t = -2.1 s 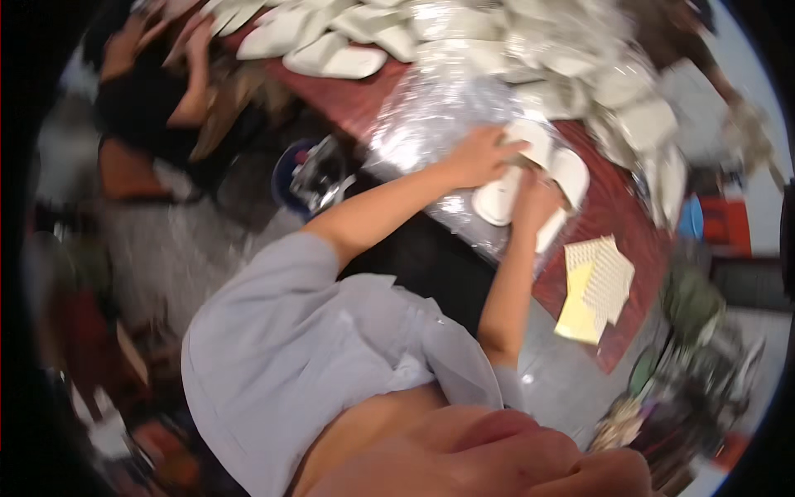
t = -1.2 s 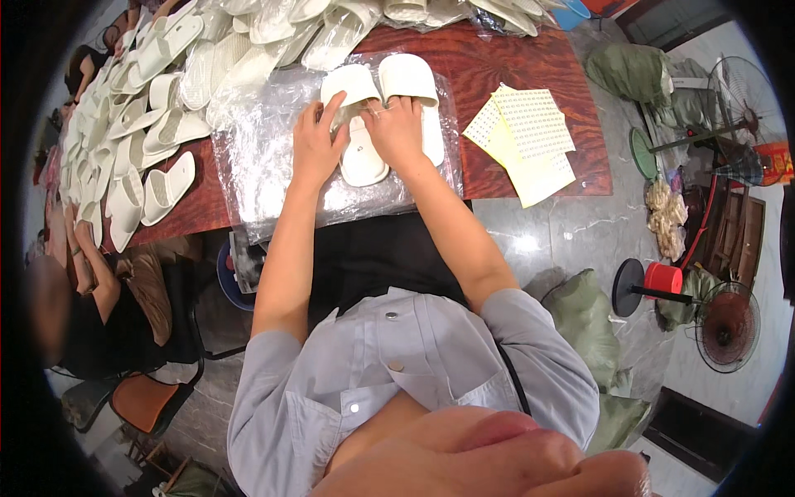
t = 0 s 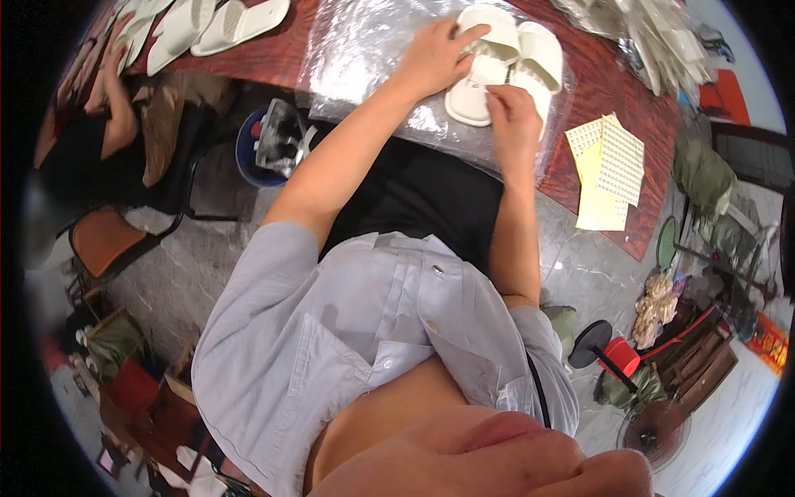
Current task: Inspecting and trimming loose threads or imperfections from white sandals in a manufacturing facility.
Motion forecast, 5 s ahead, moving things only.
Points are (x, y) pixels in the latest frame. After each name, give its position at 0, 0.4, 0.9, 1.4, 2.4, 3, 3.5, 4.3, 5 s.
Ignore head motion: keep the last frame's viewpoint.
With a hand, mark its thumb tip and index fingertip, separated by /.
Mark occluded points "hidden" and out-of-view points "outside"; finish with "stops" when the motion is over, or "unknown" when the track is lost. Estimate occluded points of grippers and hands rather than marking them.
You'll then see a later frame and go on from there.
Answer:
right hand: (491, 99)/(492, 90) (463, 89)/(469, 87) (459, 89)/(467, 87) (470, 88)/(475, 88) (477, 90)/(480, 87) (473, 84)/(478, 83) (472, 85)/(479, 83) (470, 107)/(476, 103) (470, 108)/(482, 95)

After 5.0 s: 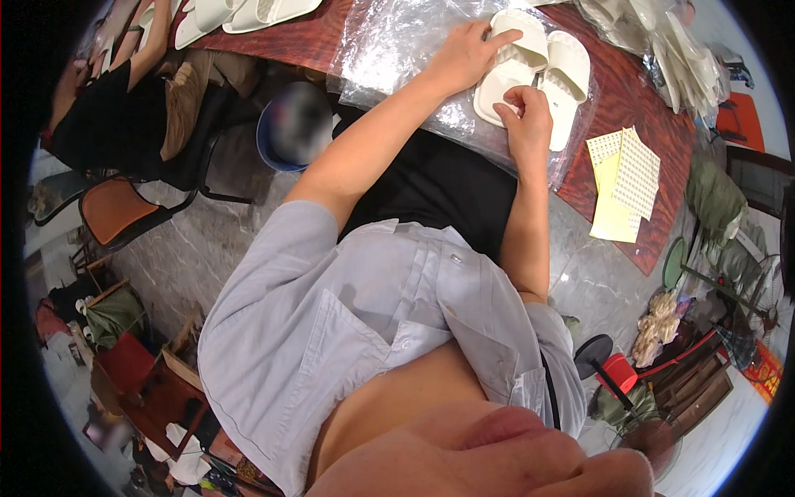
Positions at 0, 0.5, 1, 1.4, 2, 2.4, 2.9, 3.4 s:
right hand: (500, 109)/(513, 98) (559, 107)/(562, 102) (550, 102)/(557, 103) (551, 102)/(558, 103) (554, 104)/(560, 104) (554, 128)/(557, 127) (551, 133)/(559, 131) (552, 142)/(562, 133)

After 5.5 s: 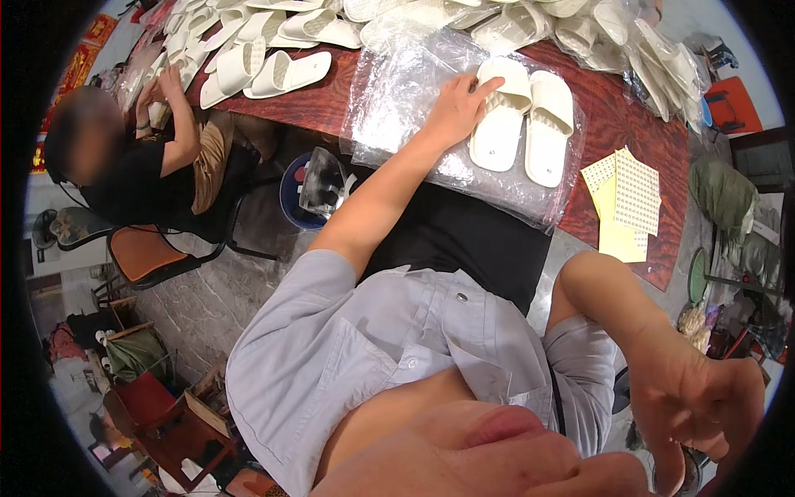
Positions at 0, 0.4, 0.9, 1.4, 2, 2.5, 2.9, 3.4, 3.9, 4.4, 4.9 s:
white slide sandal: (501, 113) (501, 113) (501, 113) (501, 113) (501, 113) (501, 113) (500, 106) (503, 91) (436, 27) (277, 95) hidden
white slide sandal: (549, 127) (549, 127) (549, 127) (549, 127) (549, 127) (549, 127) (549, 111) (564, 116) (521, 26) (320, 75) hidden
left hand: (484, 105)/(504, 83) (483, 106)/(503, 83) (483, 105)/(503, 83) (479, 104)/(500, 83) (482, 105)/(502, 82) (493, 97)/(499, 68) (512, 124)/(524, 116) (534, 116)/(534, 102) (471, 19)/(468, 12) (300, 65)/(305, 52) outside

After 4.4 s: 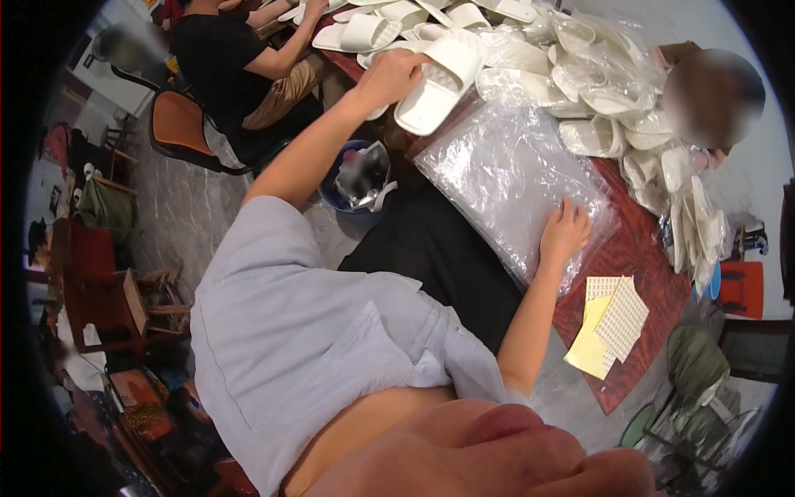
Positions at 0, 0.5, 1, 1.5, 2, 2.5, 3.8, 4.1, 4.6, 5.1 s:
white slide sandal: hidden hidden hidden hidden (608, 96) (600, 96) (599, 103) (608, 99) (619, 131) (517, 195)
clear plastic bag: hidden hidden hidden hidden (609, 92) (601, 92) (600, 99) (609, 94) (621, 129) (502, 177)
left hand: (420, 64)/(430, 57) (477, 15)/(483, 8) (541, 232)/(561, 213) (541, 237)/(558, 217) (546, 243)/(561, 221) (534, 244)/(550, 222) (538, 240)/(549, 214) (535, 245)/(550, 223) (543, 239)/(560, 218) (551, 234)/(562, 213)
right hand: (559, 215)/(568, 199) (558, 218)/(569, 204) (558, 218)/(566, 204) (567, 188)/(574, 167) (592, 111)/(606, 111) (578, 100)/(607, 123) (573, 104)/(607, 130) (585, 103)/(610, 116) (633, 163)/(651, 159) (581, 238)/(590, 208)

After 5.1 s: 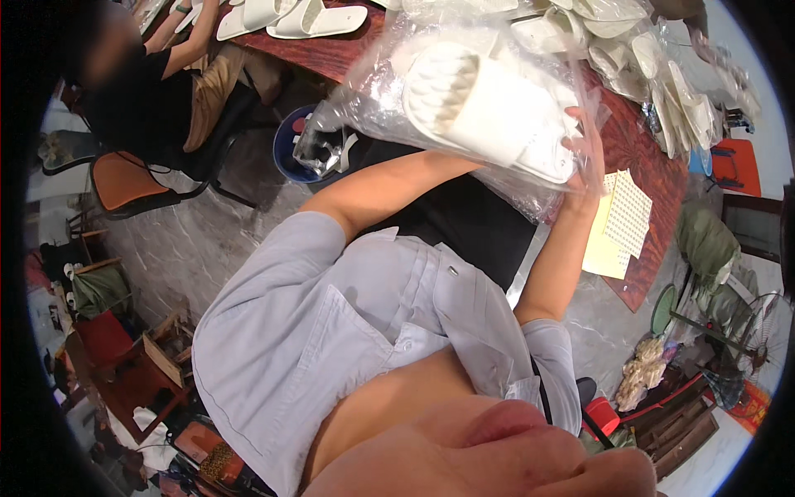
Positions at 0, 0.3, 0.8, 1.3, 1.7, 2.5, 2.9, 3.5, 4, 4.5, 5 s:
white slide sandal: (487, 114) (519, 120) (518, 132) (518, 141) (521, 141) (506, 165) (523, 175) (545, 181) (630, 202) (395, 114) (522, 103)
white slide sandal: (478, 60) (514, 76) (520, 83) (516, 85) (535, 74) (530, 111) (550, 124) (586, 133) (698, 162) (447, 52) (575, 124)
clear plastic bag: (466, 99) (494, 100) (495, 107) (491, 108) (496, 101) (475, 108) (491, 108) (462, 105) (490, 114) (536, 118) (472, 111)
left hand: (534, 146)/(541, 121) (538, 160)/(546, 128) (490, 282)/(541, 265) (456, 26)/(446, 13) (510, 19)/outside (448, 19)/(455, 17) (466, 13)/(482, 3) (509, 125)/(518, 88) (516, 127)/(526, 91) (518, 125)/(526, 89) (496, 101)/(499, 91)
right hand: (568, 146)/(571, 112) (576, 151)/(577, 130) (570, 155)/(572, 130) (564, 168)/(555, 137) (543, 139)/(537, 109) (533, 125)/(530, 117) (548, 157)/(548, 151) (573, 162)/(573, 138) (662, 184)/(667, 167) (466, 83)/(472, 72) (545, 105)/(561, 111)

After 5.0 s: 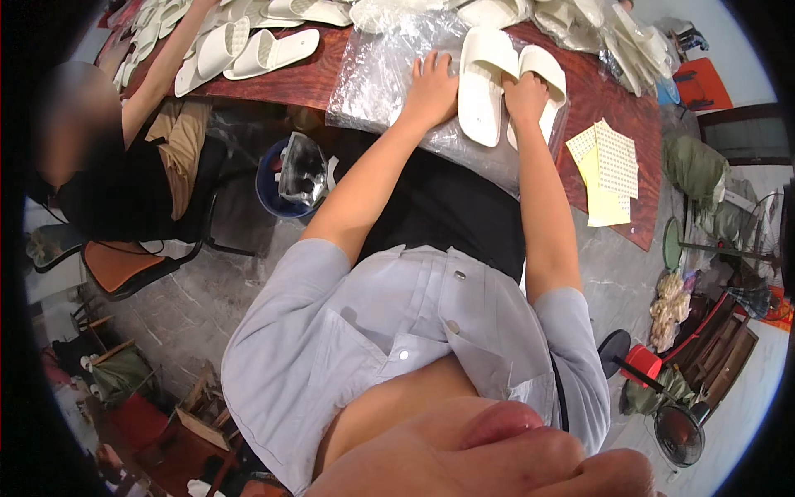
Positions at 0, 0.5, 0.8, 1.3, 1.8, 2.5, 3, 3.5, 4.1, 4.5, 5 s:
white slide sandal: (539, 89) (534, 102) stops
left hand: (459, 90)/(459, 79) (438, 70)/(445, 54) (446, 74)/(448, 57) (452, 84)/(454, 64) (447, 86)/(452, 65) (444, 85)/(446, 63) (447, 85)/(450, 64) (448, 86)/(452, 65) (491, 93)/(508, 72) (276, 105)/(283, 106) (281, 198)/(276, 186)
right hand: (505, 81)/(521, 82) (543, 111)/(544, 99) (548, 128)/(546, 118) (533, 115)/(538, 113) (531, 114)/(536, 115) (530, 111)/(535, 111) (526, 146)/(531, 145) (521, 148)/(532, 142) (536, 147)/(546, 142) (588, 145)/(590, 148) (587, 129)/(589, 134)

